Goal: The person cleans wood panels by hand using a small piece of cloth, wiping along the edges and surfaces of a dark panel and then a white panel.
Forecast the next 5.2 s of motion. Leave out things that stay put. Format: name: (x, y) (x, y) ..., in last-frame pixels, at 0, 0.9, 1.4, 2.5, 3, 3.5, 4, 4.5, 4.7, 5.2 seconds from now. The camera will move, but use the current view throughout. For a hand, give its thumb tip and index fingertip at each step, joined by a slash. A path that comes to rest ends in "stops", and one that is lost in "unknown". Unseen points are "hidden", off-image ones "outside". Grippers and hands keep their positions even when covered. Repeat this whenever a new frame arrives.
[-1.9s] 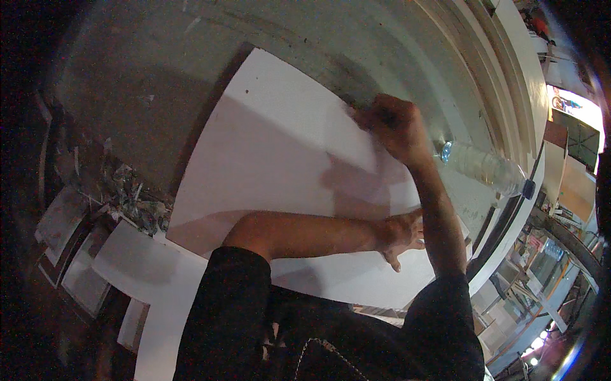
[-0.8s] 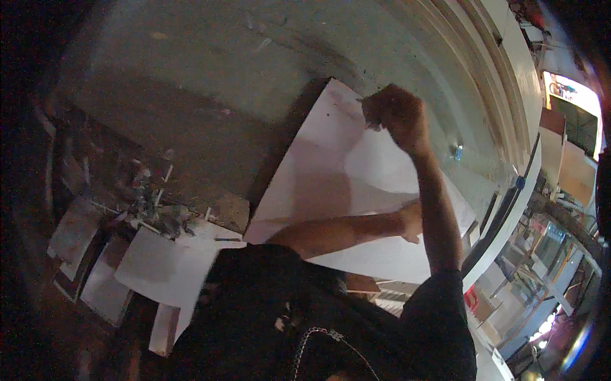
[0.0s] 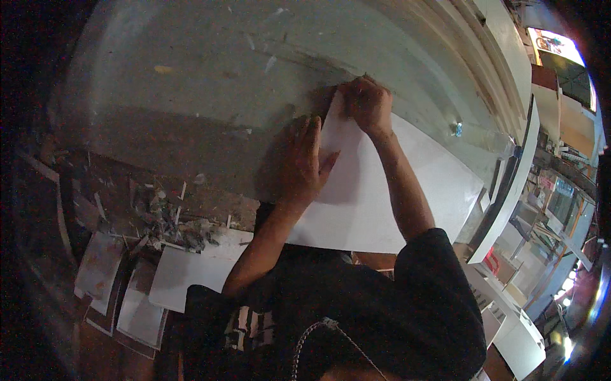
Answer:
small folded cloth: (346, 91) (402, 163) (396, 190) (340, 87) (329, 105) (323, 126) (321, 129) (323, 132) (328, 118) (330, 99)
left hand: (337, 153)/(316, 118) (338, 86)/(342, 61) (340, 72)/(338, 64) (322, 189)/(302, 157) (320, 185)/(299, 156) (314, 184)/(297, 154) stops
right hand: (349, 90)/(346, 88) (406, 157)/(397, 158) (400, 188)/(393, 190) (340, 87)/(345, 80) (332, 113)/(329, 107) (325, 138)/(321, 129) (324, 138)/(321, 128) (326, 139)/(325, 128) (328, 136)/(327, 126) (329, 110)/(330, 100)

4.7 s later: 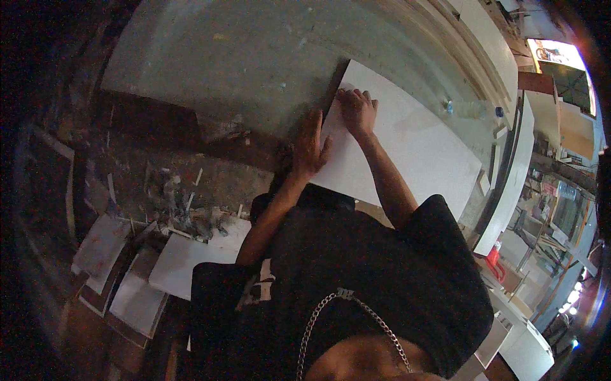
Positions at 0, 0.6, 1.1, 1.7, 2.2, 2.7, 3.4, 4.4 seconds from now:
small folded cloth: (341, 92) (343, 82) (342, 101) (308, 123) (367, 109) (309, 160) (317, 140) (314, 162)
left hand: (330, 137)/(318, 111) (329, 137)/(315, 112) (330, 136)/(317, 113) (283, 128)/(277, 107) (325, 70)/(325, 58) (352, 81)/(352, 73) (370, 79)/(370, 72) (369, 78)/(371, 72)
right hand: (341, 107)/(340, 99) (341, 91)/(342, 83) (340, 109)/(335, 101) (320, 145)/(320, 129) (370, 114)/(374, 105) (307, 165)/(311, 156) (315, 153)/(317, 142) (317, 168)/(323, 162)

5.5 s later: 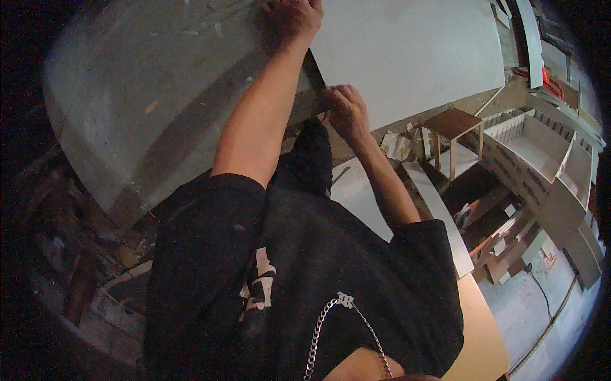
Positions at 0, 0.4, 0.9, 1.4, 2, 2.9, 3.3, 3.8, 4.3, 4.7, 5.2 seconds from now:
small folded cloth: (326, 92) (330, 97) (329, 84) (330, 90) (329, 94) (333, 103) (332, 91) (326, 96) (330, 78) (322, 76) (344, 129)
right hand: (330, 102)/(327, 92) (330, 101)/(328, 99) (332, 88)/(331, 85) (334, 95)/(334, 96) (336, 99)/(333, 95) (337, 105)/(334, 102) (334, 91)/(333, 90) (332, 98)/(330, 96) (334, 90)/(332, 88) (330, 90)/(329, 85) (345, 141)/(347, 134)

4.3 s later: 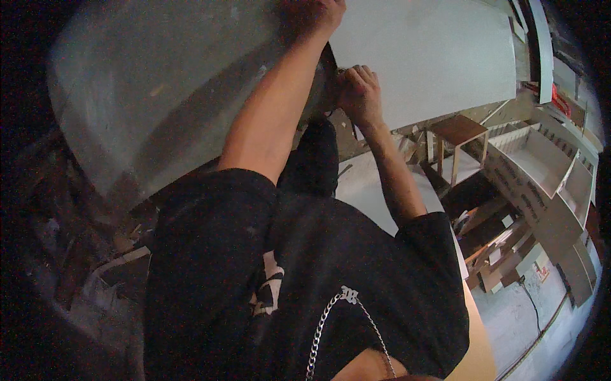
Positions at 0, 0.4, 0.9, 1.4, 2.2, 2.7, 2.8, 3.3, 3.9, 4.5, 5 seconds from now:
small folded cloth: (340, 74) (331, 71) (350, 127) (344, 108) (340, 109) (333, 101) (338, 108) (340, 108) (332, 104) (337, 102) (350, 143)
right hand: (343, 87)/(341, 85) (339, 87)/(338, 81) (350, 140)/(354, 132) (332, 119)/(341, 105) (334, 116)/(342, 107) (334, 110)/(338, 106) (339, 113)/(343, 104) (339, 113)/(341, 111) (328, 108)/(332, 100) (337, 113)/(340, 106) (347, 151)/(350, 142)

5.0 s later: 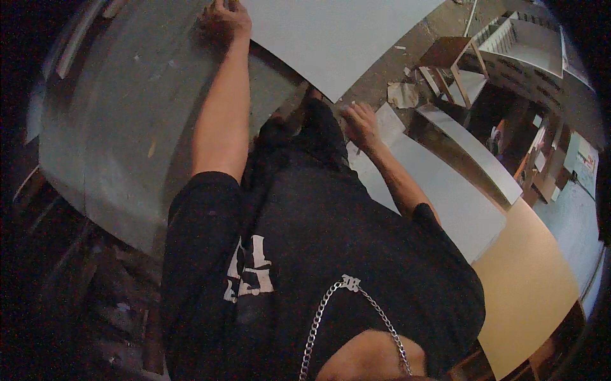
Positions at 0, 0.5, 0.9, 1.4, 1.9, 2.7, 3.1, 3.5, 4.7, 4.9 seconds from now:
small folded cloth: (344, 110) (338, 100) (329, 97) (328, 95) (335, 100) (360, 100) (369, 73) (377, 79) (364, 62) (331, 115)
left hand: outside outside outside outside outside outside (246, 1)/outside (240, 4)/(235, 0) (225, 2)/(218, 1) (233, 0)/outside
right hand: (345, 119)/(344, 109) (338, 104)/(340, 102) (333, 110)/(331, 100) (332, 107)/(328, 95) (333, 109)/(330, 97) (360, 104)/(361, 101) (373, 74)/(372, 73) (370, 70)/(370, 75) (362, 58)/(364, 62) (330, 112)/(330, 112)

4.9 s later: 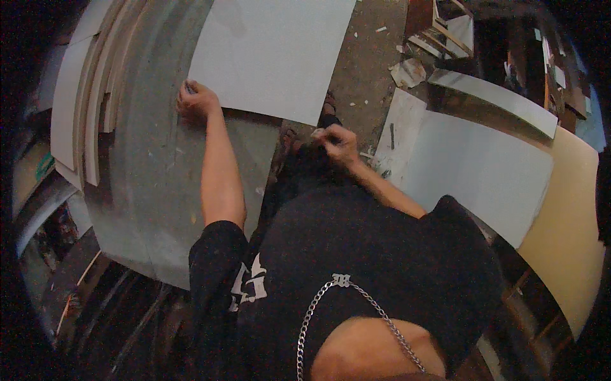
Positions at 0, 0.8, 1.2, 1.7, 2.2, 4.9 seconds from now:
small folded cloth: (318, 135) (313, 132) (310, 127) (310, 127) (312, 127) (302, 135)
left hand: (186, 83)/(181, 84) outside (345, 30)/outside unknown
right hand: (316, 133)/(316, 133) (313, 126)/(316, 130) (309, 123)/(313, 128) (310, 119)/(311, 124) (311, 117)/(313, 124) (303, 127)/(307, 132)

